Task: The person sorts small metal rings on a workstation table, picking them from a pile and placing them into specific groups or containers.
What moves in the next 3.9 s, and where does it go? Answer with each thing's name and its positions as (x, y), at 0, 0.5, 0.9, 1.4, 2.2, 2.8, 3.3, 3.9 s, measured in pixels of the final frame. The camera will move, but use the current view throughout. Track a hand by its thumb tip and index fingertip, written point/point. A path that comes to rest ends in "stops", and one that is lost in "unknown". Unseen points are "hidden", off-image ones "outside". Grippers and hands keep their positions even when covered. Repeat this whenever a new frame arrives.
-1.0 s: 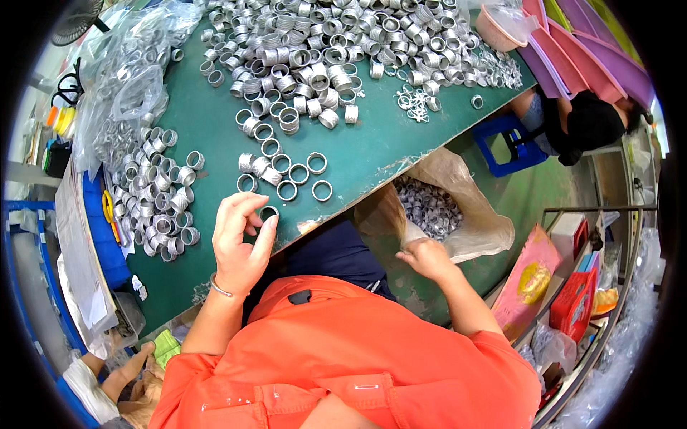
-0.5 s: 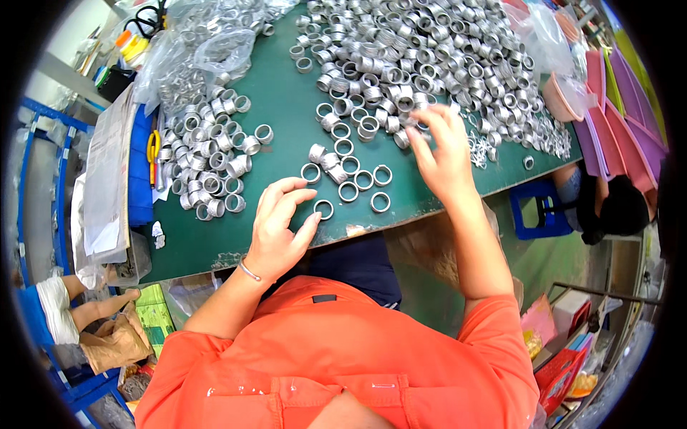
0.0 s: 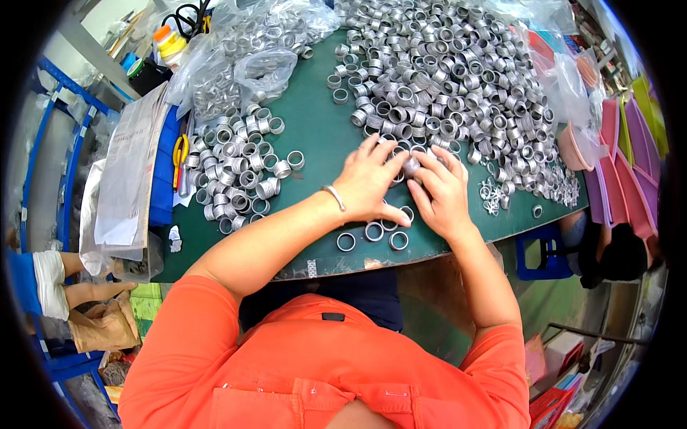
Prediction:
threaded silver metal ring: (307, 51) (307, 51) (307, 51) (307, 51) hidden hidden (365, 200) (485, 292)
left hand: (399, 217)/(404, 150) (362, 86)/(363, 77) (369, 95)/(363, 88) (372, 161)/(381, 152) (320, 77)/(326, 71) (342, 74)/(346, 61) (364, 221)/(353, 167) (341, 129)/(349, 118)
right hand: (412, 185)/(413, 168) (417, 189)/(415, 176) (416, 189)/(416, 177) (427, 177)/(422, 166) (476, 293)/(482, 288) (478, 260)/(480, 256) (385, 211)/(380, 193) (481, 295)/(488, 285)

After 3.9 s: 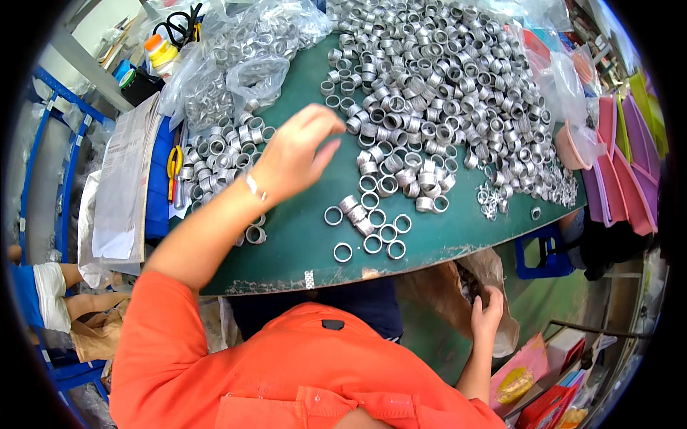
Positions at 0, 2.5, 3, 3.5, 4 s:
threaded silver metal ring: hidden (417, 111) (383, 185) (404, 263) hidden
left hand: (334, 139)/(342, 127) (416, 122)/(417, 98) (366, 185)/(389, 186) (393, 261)/(399, 249) (404, 285)/(409, 275)
right hand: (480, 297)/(487, 287) (571, 357)/(593, 338) (401, 214)/(410, 198) unknown

